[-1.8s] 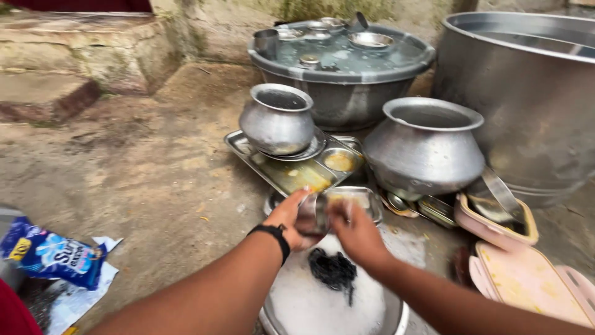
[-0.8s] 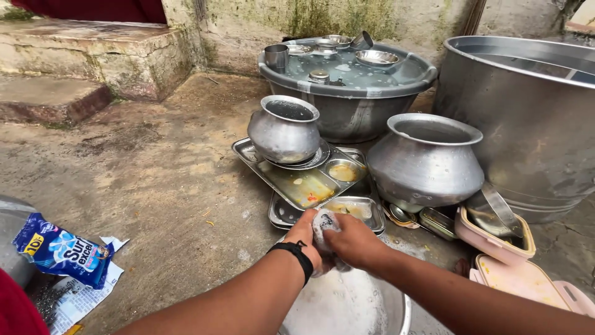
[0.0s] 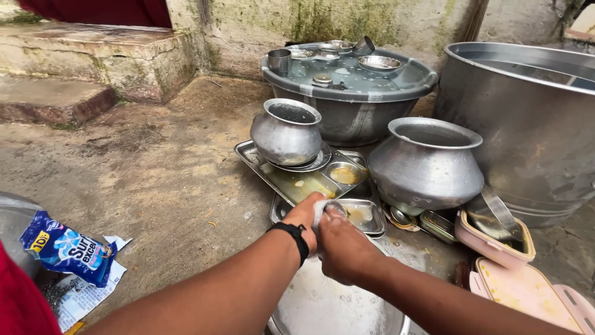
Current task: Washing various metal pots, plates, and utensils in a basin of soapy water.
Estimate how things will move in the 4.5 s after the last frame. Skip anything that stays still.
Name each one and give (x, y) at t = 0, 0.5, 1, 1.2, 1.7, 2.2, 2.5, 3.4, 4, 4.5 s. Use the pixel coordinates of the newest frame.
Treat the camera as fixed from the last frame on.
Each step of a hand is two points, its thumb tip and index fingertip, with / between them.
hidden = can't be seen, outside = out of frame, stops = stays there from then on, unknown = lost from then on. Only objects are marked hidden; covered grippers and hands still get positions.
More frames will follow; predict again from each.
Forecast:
small steel cup: (327, 216) (332, 240) (303, 265) (311, 277) (330, 259) (329, 263) (328, 267) (344, 187) (358, 170) (352, 172)
black scrubber: (334, 214) (346, 250) (341, 275) (330, 303) (349, 259) (353, 282) (345, 281) (355, 169) (386, 164) (384, 145)
left hand: (323, 193)/(330, 203) (325, 199)/(350, 214) (303, 228)/(309, 242) (310, 249)/(304, 260) (313, 260)/(308, 263) (339, 274)/(341, 260) (327, 279)/(322, 266) (323, 173)/(333, 185) (311, 144)/(339, 144) (332, 164)/(334, 170)
right hand: (321, 245)/(321, 232) (335, 226)/(326, 225) (324, 282)/(326, 262) outside/(320, 303) (348, 270)/(352, 248) (363, 299)/(355, 259) (364, 315)/(347, 274) (344, 170)/(351, 167) (390, 149)/(374, 140) (398, 126)/(385, 119)

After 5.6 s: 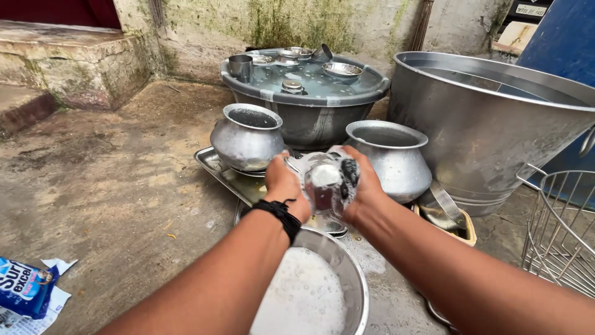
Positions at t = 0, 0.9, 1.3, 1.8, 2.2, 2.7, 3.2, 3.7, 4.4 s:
small steel cup: (324, 183) (315, 168) (296, 171) (308, 160) (319, 165) (316, 171) (293, 175) (296, 198) (274, 217)
black scrubber: (349, 179) (337, 168) (304, 154) (324, 163) (339, 165) (326, 157) (308, 159) (302, 187) (320, 244)
left hand: (286, 152)/(305, 155) (277, 154)/(291, 150) (283, 159)/(295, 155) (292, 136)/(309, 135) (299, 159)/(313, 158) (300, 146)/(310, 160) (284, 153)/(297, 157) (293, 166)/(301, 174) (282, 185)/(289, 187)
right hand: (340, 146)/(330, 154) (335, 142)/(320, 149) (291, 149)/(306, 153) (342, 134)/(328, 143) (338, 132)/(332, 139) (334, 128)/(345, 133) (314, 148)/(306, 158) (291, 209)/(284, 207) (283, 221)/(303, 241)

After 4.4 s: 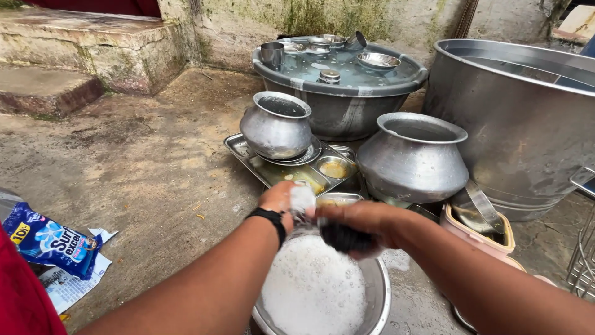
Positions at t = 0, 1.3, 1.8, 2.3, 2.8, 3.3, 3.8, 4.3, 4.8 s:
black scrubber: (346, 236) (325, 271) (325, 271) (325, 271) (325, 271) (325, 271) (353, 266) (359, 170) (357, 170)
round steel bowl: (476, 207) (476, 207) (476, 207) (480, 199) (481, 196) (301, 227) (297, 225) (355, 203) (364, 195)
left hand: (310, 176)/(317, 178) (334, 85)/(342, 96) (361, 184)/(365, 191) (405, 171)/(415, 182) (394, 170)/(401, 183) (301, 180)/(293, 194) (296, 183)/(289, 198) (312, 124)/(320, 164) (320, 112)/(329, 157)
right hand: (312, 211)/(331, 232) (345, 102)/(337, 108) (409, 202)/(403, 205) (474, 212)/(480, 210) (491, 149)/(479, 158) (334, 244)/(330, 232) (343, 248)/(335, 235) (368, 149)/(380, 146) (367, 142)/(374, 142)

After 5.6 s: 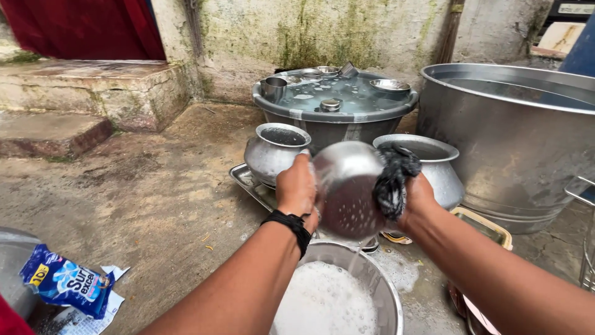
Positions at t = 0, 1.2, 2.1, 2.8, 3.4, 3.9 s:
black scrubber: (395, 180) (354, 199) (396, 181) (331, 230) (342, 242) (343, 237)
round steel bowl: (350, 191) (352, 214) (361, 214) (342, 219) (347, 237) (348, 232)
left hand: (310, 153)/(324, 174) (309, 204)/(329, 208) (329, 201)/(332, 197) (316, 185)/(323, 176) (316, 198)/(329, 192) (317, 203)/(324, 189)
right hand: (388, 160)/(382, 166) (364, 166)/(358, 167) (402, 139)/(394, 151) (330, 233)/(316, 223) (334, 249)/(348, 235) (336, 242)/(352, 229)

